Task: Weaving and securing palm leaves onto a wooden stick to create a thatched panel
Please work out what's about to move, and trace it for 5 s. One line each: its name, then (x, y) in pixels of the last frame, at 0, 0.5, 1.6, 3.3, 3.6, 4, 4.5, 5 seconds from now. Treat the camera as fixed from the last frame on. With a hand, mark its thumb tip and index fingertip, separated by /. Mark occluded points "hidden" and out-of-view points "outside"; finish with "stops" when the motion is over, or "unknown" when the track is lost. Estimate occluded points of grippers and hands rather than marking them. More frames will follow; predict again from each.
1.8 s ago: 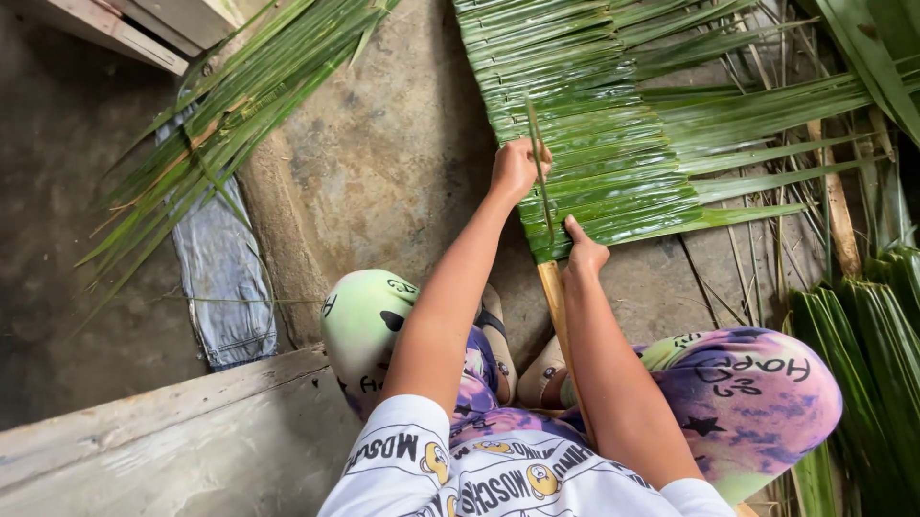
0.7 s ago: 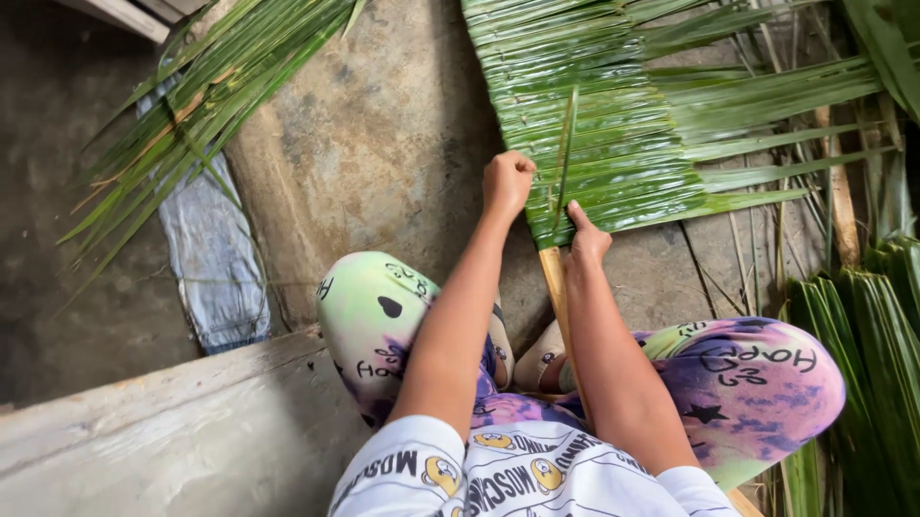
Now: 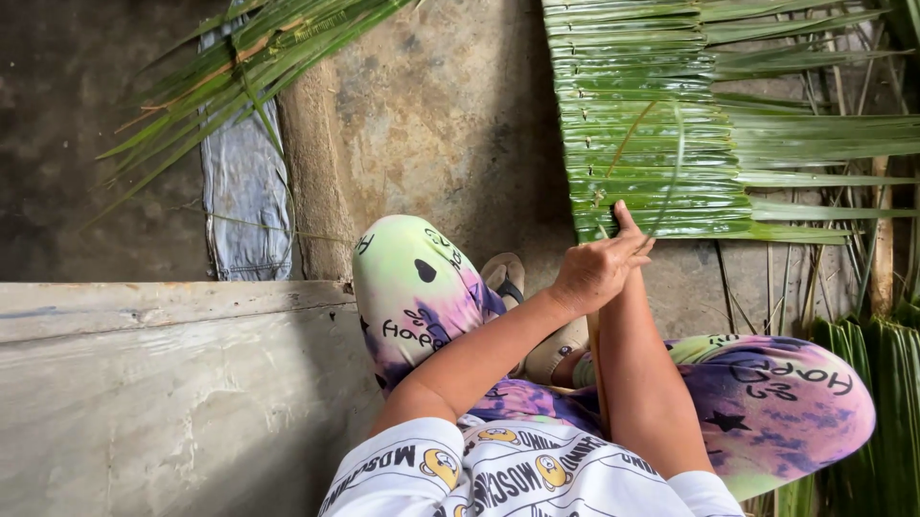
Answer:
thatched palm panel on wooden stick: (647, 122) (636, 123) (636, 130) (691, 91) (688, 110) (766, 146) stops
thin green stitching strip: (678, 132) (711, 112) (692, 133) hidden (745, 96) stops
left hand: (645, 260)/(645, 240) (663, 259)/(651, 292) (655, 281)/(639, 316) unknown
right hand: (611, 201)/(614, 220) (618, 194)/(623, 220) (629, 197)/(625, 215) (746, 227)/(731, 226) (766, 242)/(756, 241) outside (762, 486)/(765, 483) (753, 452)/(771, 460)

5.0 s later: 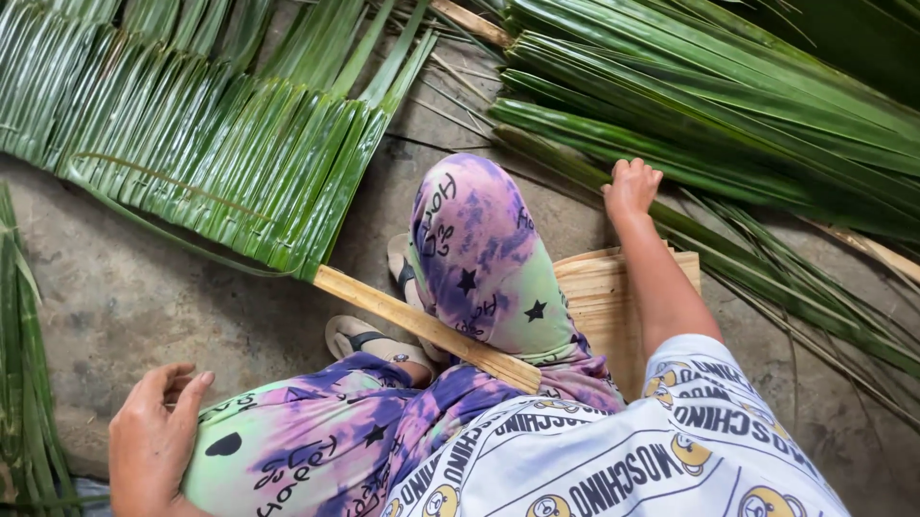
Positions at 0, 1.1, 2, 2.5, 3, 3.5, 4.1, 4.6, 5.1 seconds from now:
pair of long palm leaves: (661, 161) (661, 161) (673, 189) (659, 158) (657, 146) (659, 211) (655, 204) (664, 189) (659, 178)
right hand: (608, 183)/(618, 173) (572, 189)/(600, 143) (631, 162)/(629, 149) (647, 157)/(651, 144) (654, 134)/(651, 126) (595, 180)/(600, 159) (587, 185)/(601, 158) (590, 182)/(610, 143) (615, 174)/(626, 156)

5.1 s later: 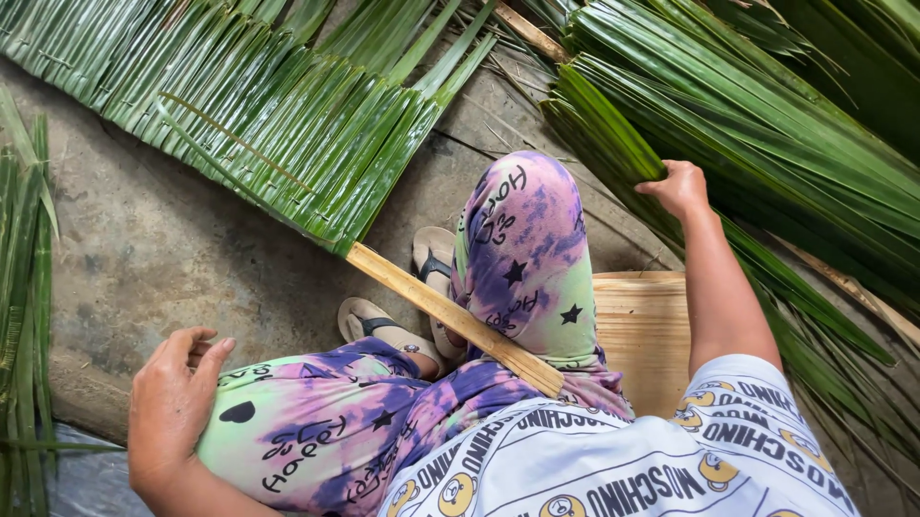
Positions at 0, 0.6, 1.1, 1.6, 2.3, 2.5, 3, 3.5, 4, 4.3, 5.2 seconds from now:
thatched palm panel on wooden stick: (244, 101) (244, 101) (244, 101) (244, 101) (244, 101) (212, 118) (199, 144) (144, 220) stops
pair of long palm leaves: (683, 201) (737, 133) (569, 114) (253, 78) (154, 399) (125, 401) (268, 320) (289, 259) (315, 267) (315, 256) (309, 251)
left hand: (226, 347)/(209, 340) (221, 343)/(206, 333) (221, 359)/(206, 352) (248, 392)/(196, 449) (241, 277)/(206, 265) (220, 276)/(180, 261) (331, 257)/(331, 251) (300, 287)/(309, 268) (307, 246)/(292, 230) (298, 255)/(289, 240) (321, 249)/(308, 238)
right hand: (639, 191)/(651, 176) (724, 99)/(735, 85) unknown

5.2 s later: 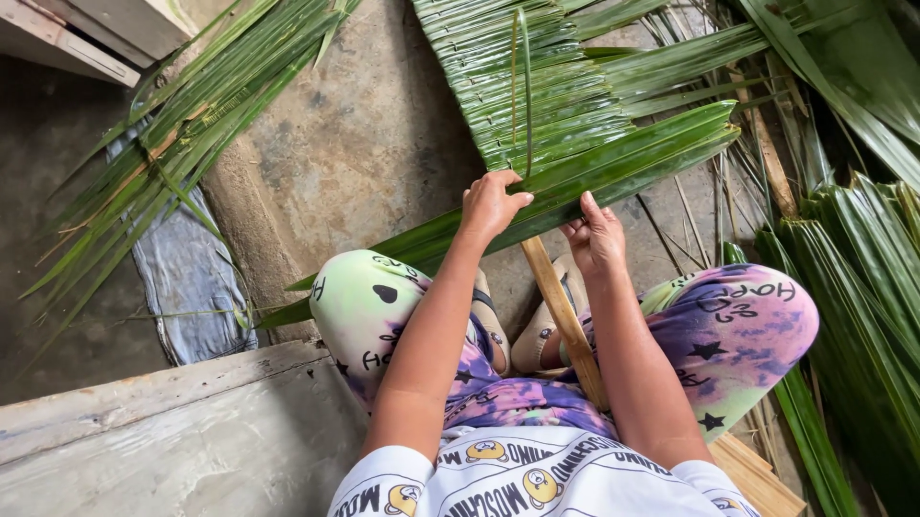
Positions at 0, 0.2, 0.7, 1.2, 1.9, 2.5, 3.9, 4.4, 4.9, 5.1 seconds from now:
pair of long palm leaves: (546, 194) (546, 194) (553, 193) (553, 191) (530, 222) (531, 219) (521, 217) (524, 214) stops
left hand: (529, 199)/(523, 184) (529, 197)/(523, 185) (535, 196)/(529, 186) (536, 196)/(530, 186) (500, 223)/(494, 213) (502, 221)/(499, 208) (495, 220)/(492, 208) (496, 220)/(493, 208) (498, 220)/(496, 208) (501, 218)/(489, 206)
right hand: (590, 196)/(588, 204) (587, 196)/(586, 200) (582, 198)/(590, 202) (582, 194)/(588, 200) (562, 209)/(570, 221) (567, 207)/(578, 218) (547, 203)/(565, 220) (549, 201)/(559, 214) (552, 203)/(565, 216) (555, 204)/(567, 216)

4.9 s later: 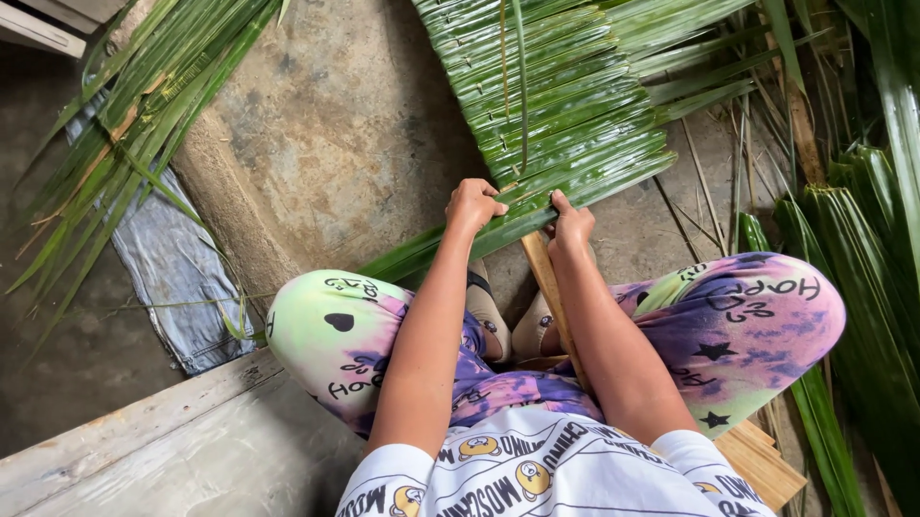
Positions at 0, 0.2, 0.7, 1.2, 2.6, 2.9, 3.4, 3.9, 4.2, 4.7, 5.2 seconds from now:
pair of long palm leaves: (532, 200) (535, 198) (534, 202) (545, 198) (625, 158) (626, 172) (622, 182) (616, 205) (614, 197) (619, 198) (615, 204)
left hand: (501, 211)/(498, 197) (504, 209)/(490, 195) (507, 205)/(483, 207) (516, 202)/(494, 217) (530, 190)/(520, 192) (528, 192)/(518, 194) (523, 190)/(520, 197) (499, 188)/(512, 203) (507, 182)/(490, 178) (520, 174)/(507, 145) (499, 195)/(499, 212)
right hand: (558, 186)/(572, 198) (561, 187)/(574, 198) (560, 188)/(572, 198) (560, 190)/(571, 199) (568, 173)/(592, 186) (617, 147)/(612, 166) (620, 157)/(627, 181) (618, 175)/(623, 203) (612, 171)/(621, 195) (608, 174)/(614, 196) (612, 181)/(613, 200)

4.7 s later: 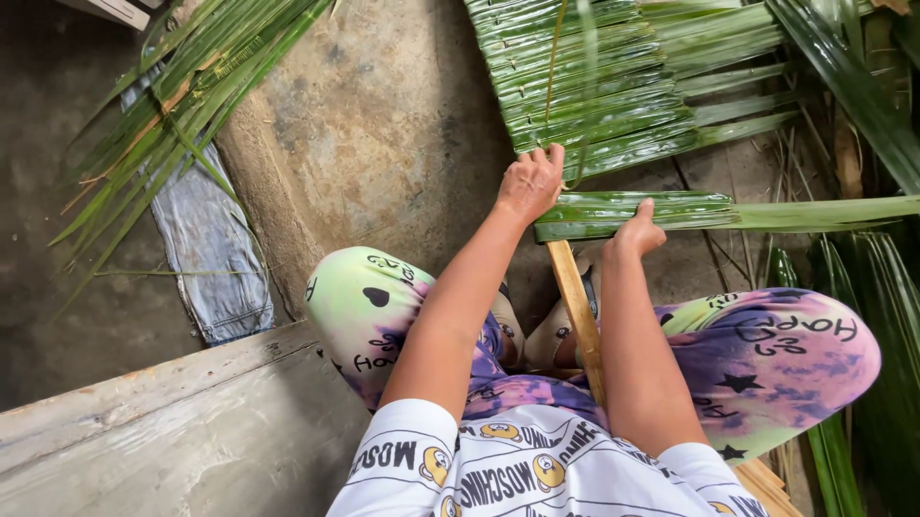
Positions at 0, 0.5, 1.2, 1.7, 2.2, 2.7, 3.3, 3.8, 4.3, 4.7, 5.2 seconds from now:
thatched palm panel on wooden stick: (589, 83) (589, 83) (589, 83) (589, 83) (589, 102) (591, 101) (586, 99) (588, 100) (596, 105) stops
thin green stitching strip: (591, 57) (591, 57) (591, 57) (591, 57) (591, 57) (591, 57) (591, 57) (591, 57) (570, 44) (560, 30) (710, 73)
pair of long palm leaves: (654, 213) (650, 218) (650, 199) (646, 189) (645, 189) (645, 178) (642, 183) (642, 179) (649, 180) (651, 170) (650, 165)
left hand: (556, 179)/(548, 148) (533, 197)/(530, 214) (528, 197)/(534, 209) (522, 191)/(540, 203) (546, 188)/(540, 193) (553, 186)/(546, 190) (548, 185)/(541, 188) (512, 126)/(500, 119) (547, 112)/(548, 108) (543, 95)/(540, 94) (578, 120)/(585, 110)
right hand: (646, 186)/(648, 210) (650, 195)/(648, 214) (644, 175)/(646, 196) (647, 164)/(651, 183) (644, 159)/(647, 187) (641, 144)/(661, 182) (574, 178)/(580, 191) (572, 171)/(587, 192) (571, 174)/(586, 195) (575, 177)/(576, 185) (572, 176)/(572, 182)

